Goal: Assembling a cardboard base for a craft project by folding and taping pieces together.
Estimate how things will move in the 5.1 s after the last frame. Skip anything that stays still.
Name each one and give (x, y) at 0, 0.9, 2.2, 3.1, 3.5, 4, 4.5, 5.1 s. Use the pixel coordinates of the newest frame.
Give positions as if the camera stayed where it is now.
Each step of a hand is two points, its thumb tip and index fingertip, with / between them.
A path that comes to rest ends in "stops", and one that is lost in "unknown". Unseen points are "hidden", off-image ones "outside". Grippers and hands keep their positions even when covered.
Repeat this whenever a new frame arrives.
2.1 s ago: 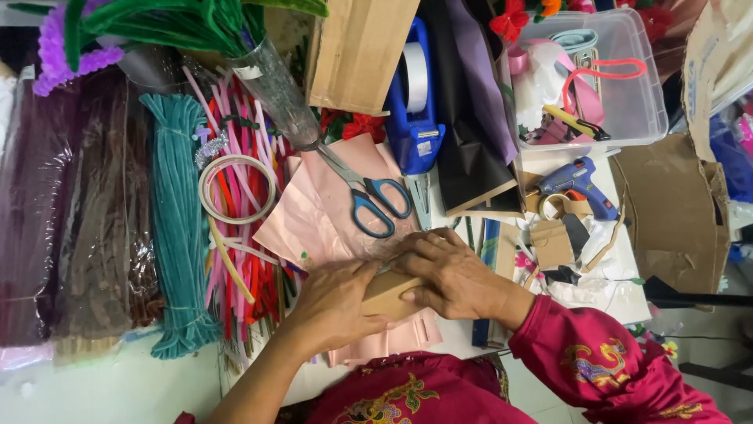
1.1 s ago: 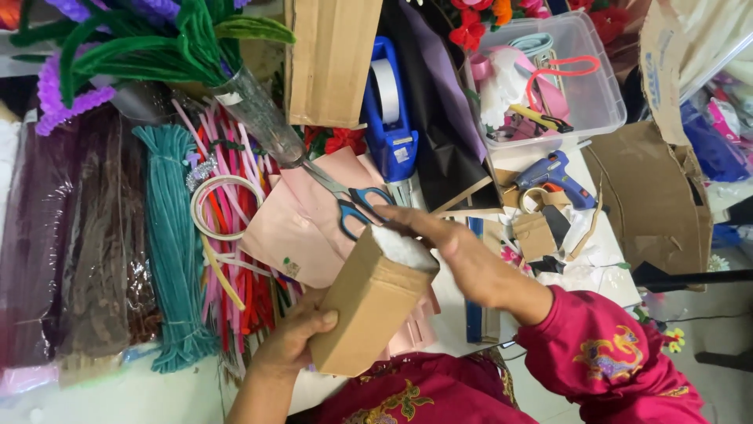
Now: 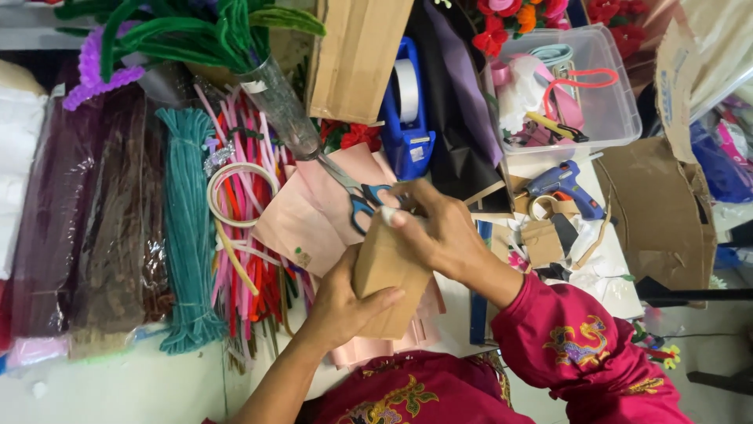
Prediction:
cardboard-wrapped foam block: (391, 277) (388, 276) (390, 297) (399, 322) (402, 280) (370, 271) (369, 265) (353, 260)
left hand: (402, 298)/(381, 251) (412, 316)/(366, 241) (404, 328)/(384, 275) (412, 326)/(417, 315) (343, 297)/(300, 232) (410, 298)/(351, 245) (408, 291)/(357, 240) (367, 249)/(344, 227)
right hand: (393, 217)/(388, 193) (410, 320)/(407, 243) (416, 318)/(403, 262) (427, 332)/(378, 276) (434, 303)/(409, 231) (396, 308)/(404, 232) (377, 308)/(392, 230) (380, 307)/(388, 229)

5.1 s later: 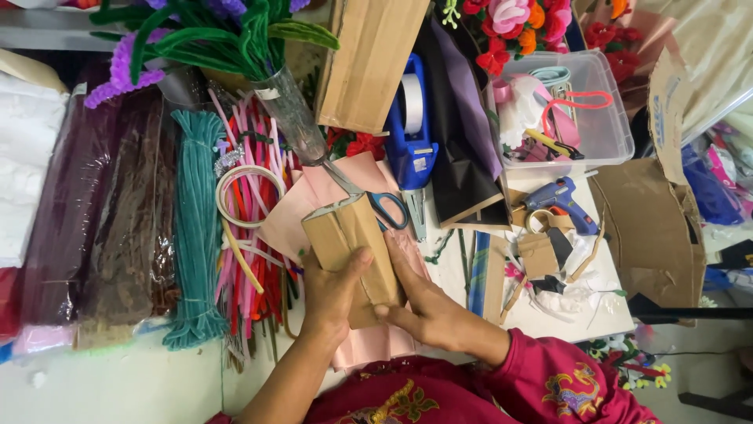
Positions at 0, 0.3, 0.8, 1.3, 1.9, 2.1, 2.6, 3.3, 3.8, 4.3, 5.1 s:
cardboard-wrapped foam block: (353, 261) (350, 276) (367, 284) (378, 303) (357, 285) (360, 275) (356, 272) (364, 257) (365, 257) (365, 258) (369, 263)
left hand: (367, 250)/(345, 229) (373, 277)/(341, 246) (399, 313)/(354, 256) (402, 338)/(363, 256) (376, 300)/(341, 241) (380, 291)/(349, 231) (375, 283)/(349, 233) (382, 264)/(359, 226) (383, 264)/(360, 227) (381, 267)/(357, 227) (384, 274)/(364, 229)
right hand: (377, 308)/(387, 232) (375, 322)/(388, 253) (398, 299)/(412, 217) (388, 299)/(366, 247) (427, 140)/(430, 129) (419, 128)/(433, 144) (418, 132)/(426, 142) (425, 144)/(437, 159) (425, 169)/(429, 185) (417, 168)/(427, 185) (419, 178)/(426, 191)

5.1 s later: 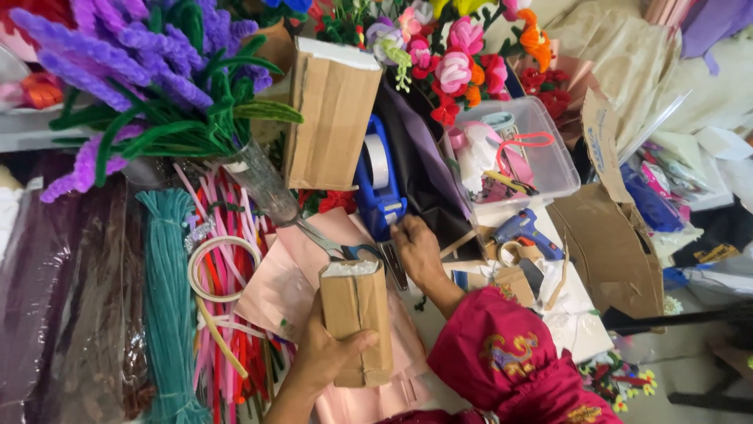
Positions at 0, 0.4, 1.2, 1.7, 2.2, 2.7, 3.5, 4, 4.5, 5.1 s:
cardboard-wrapped foam block: (356, 323) (352, 324) (352, 382) (358, 382) (362, 387) (381, 393) (376, 379) (328, 320) (305, 314) (372, 401)
left hand: (373, 333)/(348, 287) (371, 337)/(337, 279) (378, 393)/(370, 322) (379, 401)/(382, 331) (381, 414)/(393, 343) outside/(403, 346) (402, 397)/(377, 310) (349, 324)/(314, 290) (325, 317)/(290, 293) (315, 371)/(328, 314)
right hand: (395, 228)/(403, 240) (413, 261)/(421, 272) (399, 334)/(405, 341) (398, 337)/(405, 342) (408, 353)/(396, 346) (406, 358)/(405, 351) (372, 333)/(356, 299) (392, 301)/(365, 248) (356, 351)/(353, 298) (415, 372)/(373, 345)

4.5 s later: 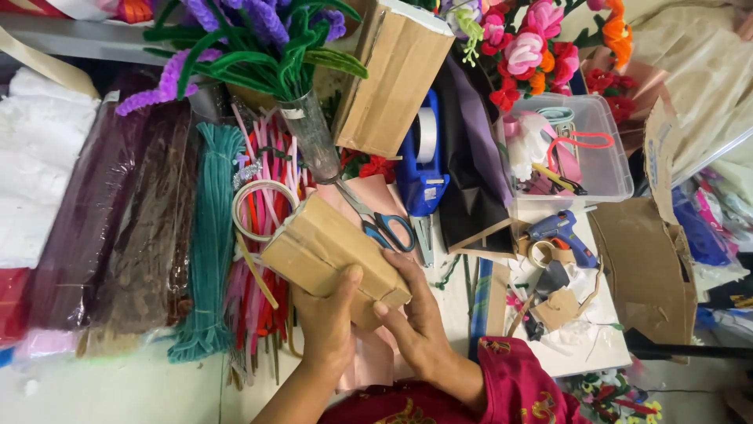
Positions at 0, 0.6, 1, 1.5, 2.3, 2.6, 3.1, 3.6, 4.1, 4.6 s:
cardboard-wrapped foam block: (337, 261) (394, 348) (390, 347) (382, 318) (378, 310) (380, 311) (380, 313) (383, 313) stops
left hand: (356, 267)/(323, 242) (340, 314)/(358, 266) (414, 354)/(406, 304) (396, 318)/(390, 285) (393, 303)/(392, 278) (395, 305)/(394, 279) (394, 306)/(394, 280) (398, 308)/(397, 280) stops
right hand: (381, 303)/(385, 255) (440, 329)/(402, 298) (419, 325)/(372, 270) (428, 163)/(434, 175) (436, 181)/(449, 200) (431, 191)/(436, 213) (426, 192)/(439, 214) (430, 194)/(436, 212) (428, 194)/(437, 213) (426, 196)/(427, 213)

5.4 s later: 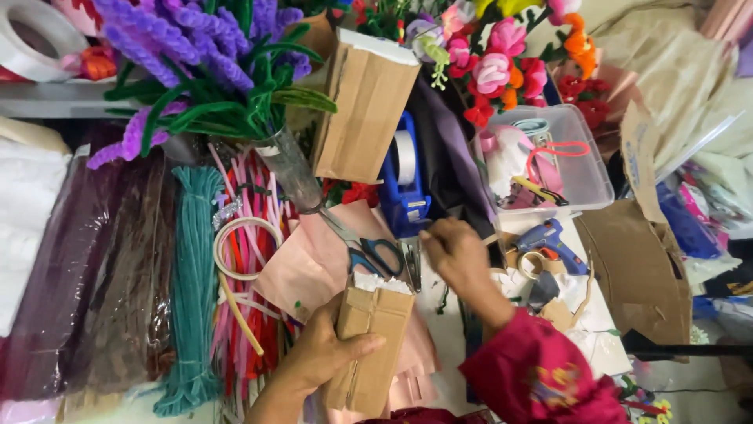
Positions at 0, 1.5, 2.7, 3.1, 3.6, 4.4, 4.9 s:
cardboard-wrapped foam block: (368, 345) (365, 371) (369, 400) stops
left hand: (379, 339)/(375, 305) (396, 346)/(387, 321) (401, 376)/(405, 350) (405, 379)/(406, 353) stops
right hand: (424, 237)/(429, 245) (399, 351)/(392, 347) (403, 360)/(394, 356) (407, 367)/(392, 358) (429, 376)/(416, 364) (410, 357)/(406, 357) (413, 362)/(399, 353)

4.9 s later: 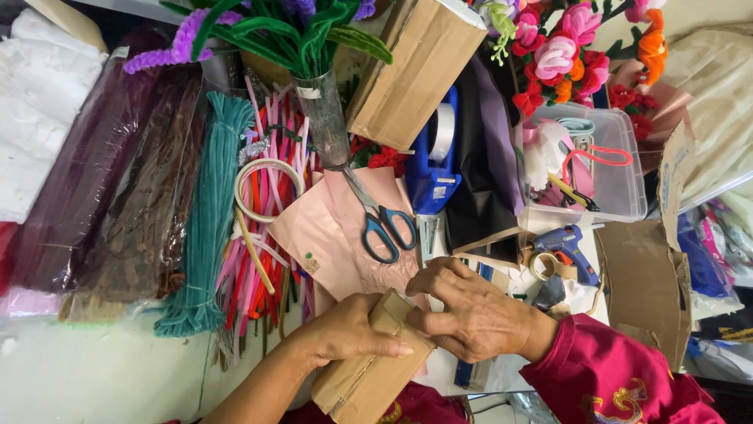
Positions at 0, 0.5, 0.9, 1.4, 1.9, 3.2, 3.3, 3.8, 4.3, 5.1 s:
cardboard-wrapped foam block: (374, 359) (375, 360) (374, 362) (376, 363) (375, 364) (374, 359) (374, 345) (371, 294) (412, 225) (409, 225)
left hand: (408, 350)/(413, 324) (410, 354)/(411, 330) (411, 354)/(414, 322) (415, 354)/(419, 329) (418, 355)/(418, 327) (404, 367)/(403, 294) (401, 343)/(399, 295) (376, 276)/(372, 258) (401, 198)/(404, 203) (403, 196)/(406, 198)
right hand: (423, 329)/(410, 318) (423, 336)/(406, 320) (417, 334)/(393, 313) (422, 327)/(393, 292) (404, 327)/(392, 296) (398, 328)/(369, 270) (417, 286)/(379, 240) (438, 153)/(450, 174) (448, 157)/(438, 167) (440, 199)/(437, 209)

